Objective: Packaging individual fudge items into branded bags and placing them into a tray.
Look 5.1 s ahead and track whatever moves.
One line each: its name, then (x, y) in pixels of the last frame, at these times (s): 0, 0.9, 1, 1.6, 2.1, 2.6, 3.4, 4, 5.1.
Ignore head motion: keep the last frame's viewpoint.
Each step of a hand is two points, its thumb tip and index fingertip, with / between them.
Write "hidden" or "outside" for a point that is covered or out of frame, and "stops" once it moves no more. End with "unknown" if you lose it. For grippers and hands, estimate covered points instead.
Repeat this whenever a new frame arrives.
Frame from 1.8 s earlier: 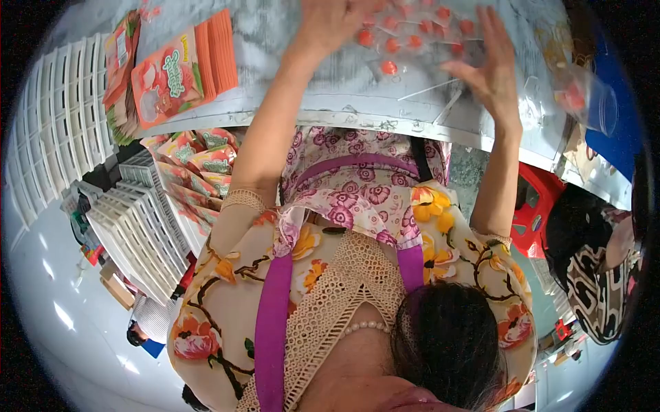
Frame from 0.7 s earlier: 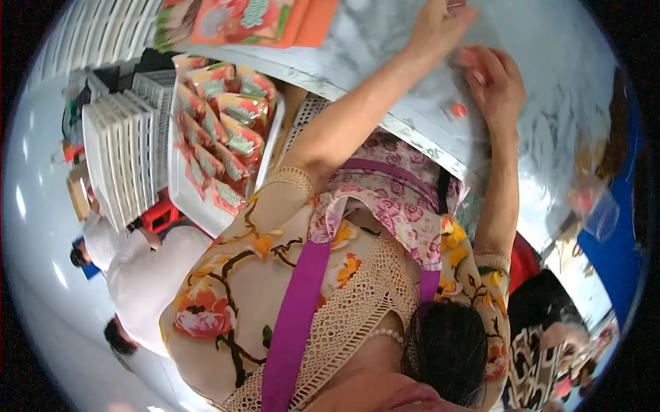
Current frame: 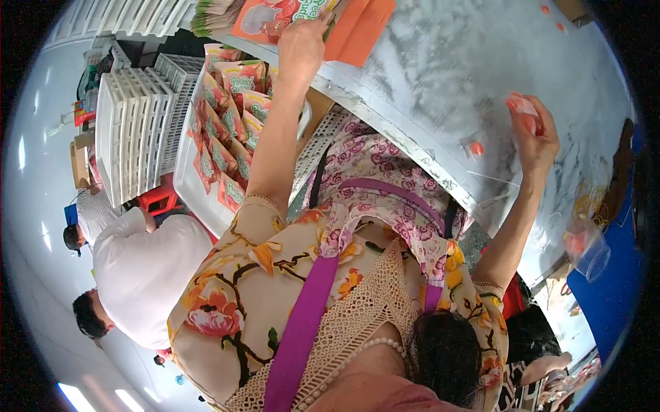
orange Peeled Fudge pouch: (280, 19) (287, 13) (280, 12) (390, 26) (419, 46) (441, 40) (441, 20) (429, 15) (493, 44)
handful of wrapped red candies: (523, 111) (530, 116) (526, 114) (449, 80) (428, 78) (511, 85) (477, 63) (459, 60) hidden
left hand: (327, 28)/(323, 21) (331, 30)/(323, 16) (320, 26)/(315, 11) (426, 60)/(431, 57) (422, 31)/(430, 26) (437, 37)/(444, 30) (460, 43)/(464, 33) (457, 52)/(462, 42) (497, 14)/(501, 10)
right hand: (518, 110)/(528, 97) (519, 118)/(527, 103) (514, 114)/(522, 100) (451, 81)/(447, 62) (442, 83)/(449, 80) (501, 65)/(497, 63) (476, 58)/(480, 46) (453, 54)/(459, 41) (510, 42)/(504, 21)

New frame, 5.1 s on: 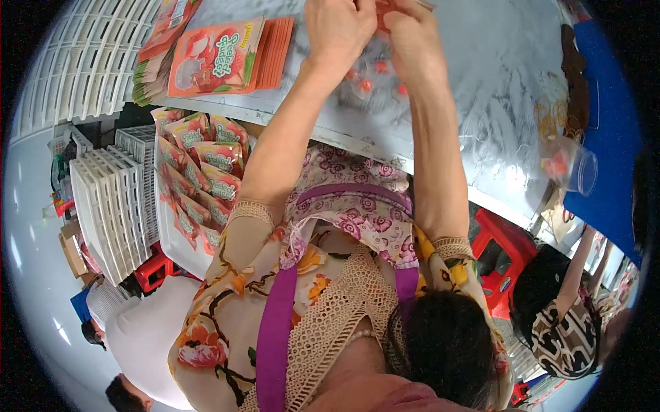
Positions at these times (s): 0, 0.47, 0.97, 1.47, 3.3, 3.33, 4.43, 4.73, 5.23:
orange Peeled Fudge pouch: (382, 14) (295, 15) (295, 19) (393, 9) (320, 30) (320, 25) (326, 60) (309, 73) (286, 106)
small bunch of wrapped red candies: (375, 78) (375, 78) (353, 74) outside (275, 10) (275, 10) hidden hidden hidden
left hand: outside outside outside outside (291, 14)/(296, 1) (287, 14)/(292, 1) (271, 39)/(274, 40) (298, 61)/(299, 49) (268, 95)/(265, 85)
right hand: (389, 3)/outside (382, 92)/(413, 52) (341, 76)/(348, 63) outside outside outside (406, 40)/(413, 34) (362, 49)/(363, 25) (301, 75)/(311, 60)

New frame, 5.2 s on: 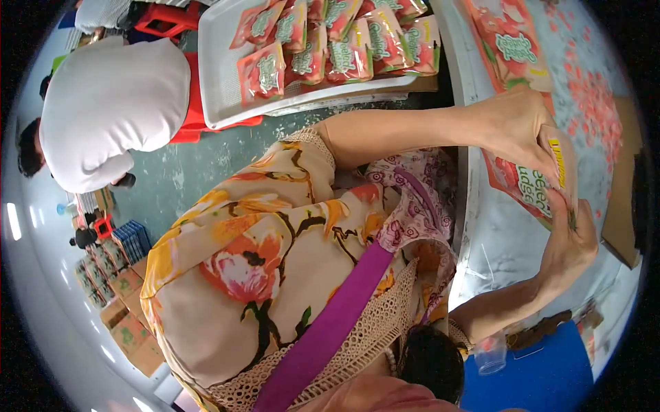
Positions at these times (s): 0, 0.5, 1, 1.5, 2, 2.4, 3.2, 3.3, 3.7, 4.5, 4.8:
orange Peeled Fudge pouch: (531, 180) (499, 136) (315, 68) (262, 64) (298, 55) hidden hidden hidden hidden hidden hidden
pile of wrapped red candies: (594, 103) (594, 103) (594, 103) (594, 103) (594, 103) (594, 103) (594, 103) (594, 103) (594, 103) (603, 142) (606, 160)
left hand: (552, 184)/(553, 170) (516, 120)/(519, 110) (313, 46)/(323, 43) (256, 51)/(252, 41) (306, 37)/(293, 29) (284, 39)/(281, 29) (554, 20)/(562, 16) (551, 15)/(554, 9) (573, 31)/(572, 22) (615, 142)/(613, 136) (594, 178)/(602, 181)
right hand: (554, 195)/(563, 203) (529, 155)/(540, 152) (358, 81)/(364, 69) (404, 115)/(400, 99) (442, 135)/(440, 122) (538, 394)/outside (601, 296)/(608, 290) (602, 266)/(606, 267) (592, 226)/(598, 232) (615, 166)/(618, 164) (583, 203)/(585, 195)

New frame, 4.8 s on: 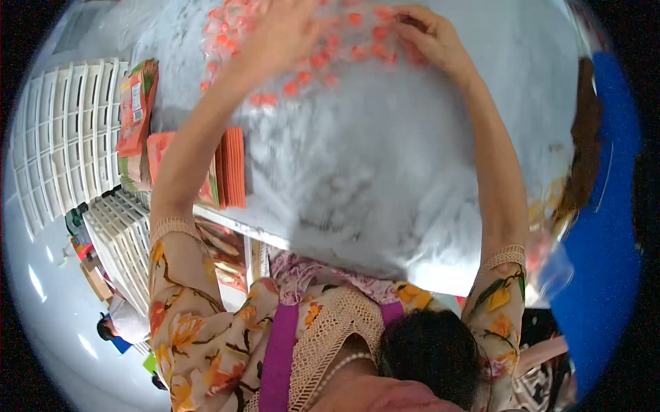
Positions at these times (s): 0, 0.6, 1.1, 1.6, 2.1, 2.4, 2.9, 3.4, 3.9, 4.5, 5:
handful of wrapped red candies: (392, 39) (407, 153) (419, 164) (430, 173) (430, 173) (430, 173) (432, 195) (416, 224) (416, 224) (416, 224) (376, 230)
pile of wrapped red candies: (258, 41) (215, 132) stops
left hand: (331, 21)/outside (372, 164)/(379, 120) (366, 146)/(374, 117) (352, 162)/(359, 151) (342, 148)/(346, 135) (363, 148)/(365, 131) (404, 186)/(416, 169) (304, 119)/(312, 98) (300, 119)/(315, 98) (308, 122)/(322, 101) (367, 165)/(365, 136)
right hand: (396, 23)/(385, 15) (450, 142)/(449, 110) (408, 159)/(409, 133) (506, 168)/(497, 139) (495, 163)/(494, 142) (494, 162)/(493, 143) (495, 165)/(494, 146) (418, 117)/(394, 95) (395, 112)/(363, 93) (387, 110)/(357, 97) (413, 137)/(386, 123)

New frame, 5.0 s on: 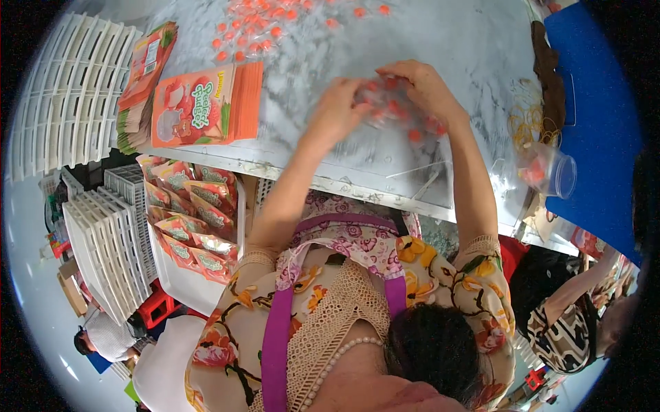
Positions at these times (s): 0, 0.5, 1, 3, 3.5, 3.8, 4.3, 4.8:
handful of wrapped red candies: (397, 106) (408, 112) (408, 112) (408, 112) (422, 125) (425, 116) (407, 111) (407, 111)
left hand: (370, 105)/(368, 84) (246, 47)/(247, 35) (272, 53)/(276, 40) (371, 138)/(361, 86) (408, 127)/(401, 66) (403, 110)/(399, 58) (228, 110)/(218, 102) (218, 107)/(222, 118)
right hand: (408, 82)/(385, 70) (375, 42)/(356, 32) (351, 39)/(325, 25) (370, 101)/(354, 93) (444, 90)/(425, 74) (466, 100)/(468, 80) (481, 113)/(480, 99) (233, 108)/(216, 102)

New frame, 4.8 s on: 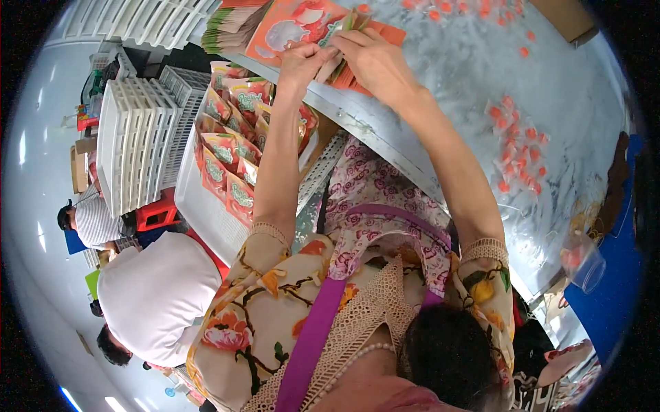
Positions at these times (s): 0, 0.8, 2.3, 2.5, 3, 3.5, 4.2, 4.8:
orange Peeled Fudge pouch: (302, 31) (318, 29) (469, 46) (479, 51) (531, 105) (506, 107) (517, 111) (518, 111)
handful of wrapped red candies: (518, 146) (518, 146) (513, 153) (515, 160) (546, 142) (545, 125) (543, 120) hidden
left hand: (330, 50)/(327, 62) (336, 58)/(335, 59) (434, 18)/(447, 10) (452, 25)/(457, 11) (499, 80)/(515, 73) (521, 108)/(540, 101) (539, 107)/(538, 111) (539, 114)/(545, 106)
right hand: (353, 57)/(338, 43) (360, 68)/(351, 62) (469, 159)/(487, 116) (474, 158)/(492, 125) (546, 125)/(547, 124) (582, 127)/(574, 125) (554, 128)/(557, 117) (549, 122)/(558, 106)

